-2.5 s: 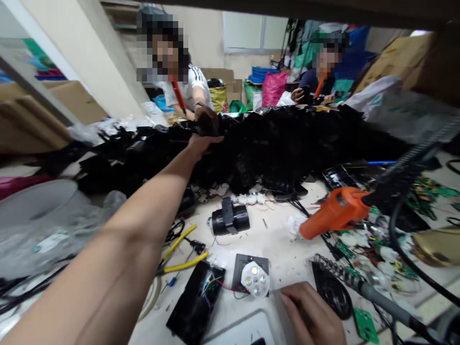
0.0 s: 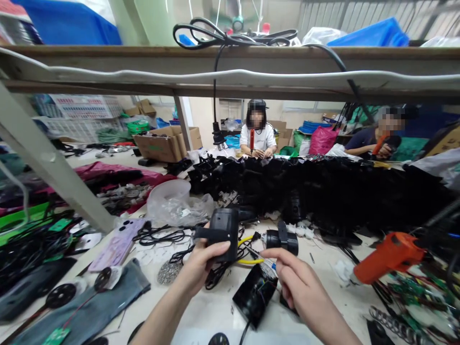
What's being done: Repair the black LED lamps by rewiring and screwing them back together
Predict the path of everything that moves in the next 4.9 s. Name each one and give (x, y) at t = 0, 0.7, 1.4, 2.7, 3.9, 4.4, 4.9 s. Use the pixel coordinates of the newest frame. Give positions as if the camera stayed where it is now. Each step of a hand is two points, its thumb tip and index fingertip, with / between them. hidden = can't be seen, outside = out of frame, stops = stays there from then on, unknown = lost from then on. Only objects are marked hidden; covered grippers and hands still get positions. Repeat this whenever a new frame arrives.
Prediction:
black lamp with mounting bracket: (224, 234) (238, 233) (247, 245) (256, 244) (252, 241) (252, 231) (257, 231)
small screwdriver with blue and clear handle: (256, 253) (265, 264) (275, 285) (278, 284) (291, 274) (293, 268) (301, 263)
left hand: (228, 245)/(223, 235) (248, 252)/(237, 222) (249, 265)/(242, 220) (256, 266)/(254, 220) (258, 258)/(244, 221) (259, 252)/(250, 216) (264, 250)/(254, 216)
right hand: (278, 262)/(261, 255) (274, 264)/(260, 269) (267, 286)/(258, 286) (279, 288)/(272, 297) (301, 263)/(296, 270) (301, 260)/(303, 259) (311, 255)/(314, 281)

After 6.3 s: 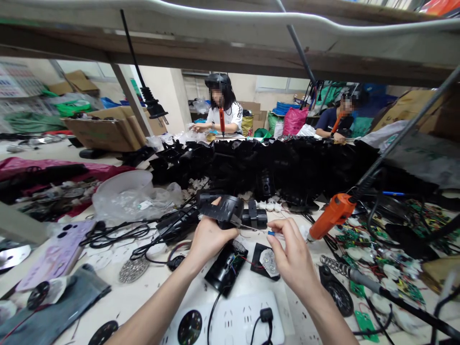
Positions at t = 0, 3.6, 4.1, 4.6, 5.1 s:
small screwdriver with blue and clear handle: (269, 233) (292, 276) stops
thin metal screwdriver bit: hidden hidden (394, 250) outside (297, 260)
right hand: (272, 233)/(269, 227) (320, 253)/(321, 252) (402, 258)/(390, 254) outside (291, 261)/(291, 272)

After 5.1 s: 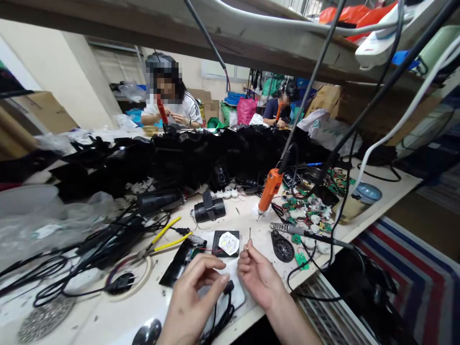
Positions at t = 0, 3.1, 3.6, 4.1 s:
left hand: (227, 275)/(225, 272) (143, 256)/(144, 259) (185, 261)/(183, 248) (109, 298)/(105, 300)

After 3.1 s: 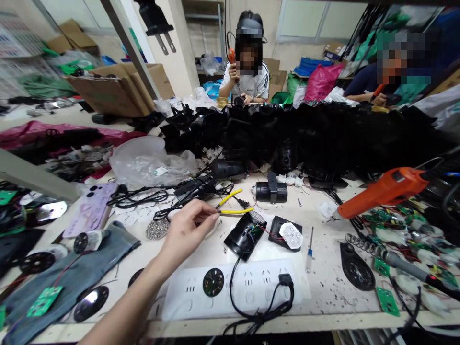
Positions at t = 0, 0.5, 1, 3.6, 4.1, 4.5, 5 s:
black pattern disc: (213, 282) (213, 282) (213, 282) (284, 235) (292, 228) (293, 230) (273, 214)
orange electric screwdriver: (383, 193) (383, 193) (383, 193) hidden outside outside outside
left hand: (219, 215)/(217, 216) (246, 231)/(243, 218) (195, 237)/(191, 235) (284, 230)/(283, 225) (300, 231)/(284, 222) (301, 232)/(284, 223) (281, 217)/(267, 208)

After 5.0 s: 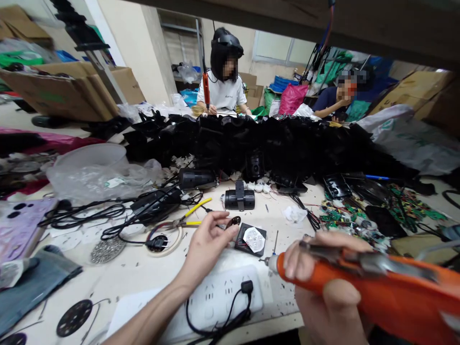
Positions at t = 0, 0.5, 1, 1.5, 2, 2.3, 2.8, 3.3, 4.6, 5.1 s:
open black lamp housing with power cord: (204, 242) (204, 242) (204, 242) (204, 242) (204, 242) (204, 242) (204, 242) (204, 242) (222, 255) (223, 288)
white LED module with motor and red wires: (254, 239) (255, 238) (254, 239) (253, 239) (254, 239) (254, 239) (254, 240) (253, 238) (244, 238) (227, 232)
black pattern disc: (234, 223) (255, 236) (254, 237) (254, 238) (254, 238) (254, 237) (254, 239) (253, 236) hidden hidden
orange electric screwdriver: (374, 283) (331, 223) (316, 208) (294, 204) (287, 204) (281, 202) (277, 202) (306, 197) (313, 196) (313, 196)
thin metal screwdriver bit: (262, 260) (274, 242) hidden hidden hidden hidden hidden (279, 222) (269, 224) (269, 224)
left hand: (239, 226)/(230, 217) (262, 251)/(262, 226) (257, 249)/(262, 229) (257, 251)/(260, 236) (256, 255)/(261, 228) (258, 252)/(261, 231) (256, 253)/(261, 228) (202, 230)/(198, 224) (216, 238)/(222, 225) (221, 325)/(239, 259)
right hand: (366, 307)/(328, 241) (377, 237)/(317, 204) (387, 228)/(308, 196) (346, 215)/(277, 197) (343, 211)/(270, 197) (334, 210)/(277, 202) (334, 211)/(275, 201) (314, 206)/(307, 199) (258, 244)/(253, 242) (246, 239)/(245, 238)

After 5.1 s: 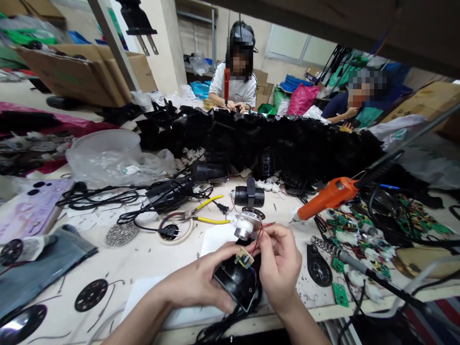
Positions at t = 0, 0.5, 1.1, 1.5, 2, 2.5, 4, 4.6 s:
open black lamp housing with power cord: (238, 279) (241, 242) (247, 247) stops
white LED module with motor and red wires: (245, 226) (240, 234) (249, 231) (245, 238) (246, 241) stops
left hand: (238, 313)/(252, 254) (243, 271)/(242, 260) (248, 277)/(244, 267) (245, 279)/(242, 268) (242, 285)/(242, 270) (245, 288)/(247, 273) (251, 274)/(248, 267) (249, 276)/(249, 266)
right hand: (262, 235)/(262, 233) (264, 240)/(259, 242) (264, 233)/(263, 237) (261, 235)/(259, 240) (261, 238)/(258, 245) (263, 241)/(257, 246) (264, 243)/(254, 243) (261, 247)/(257, 254)

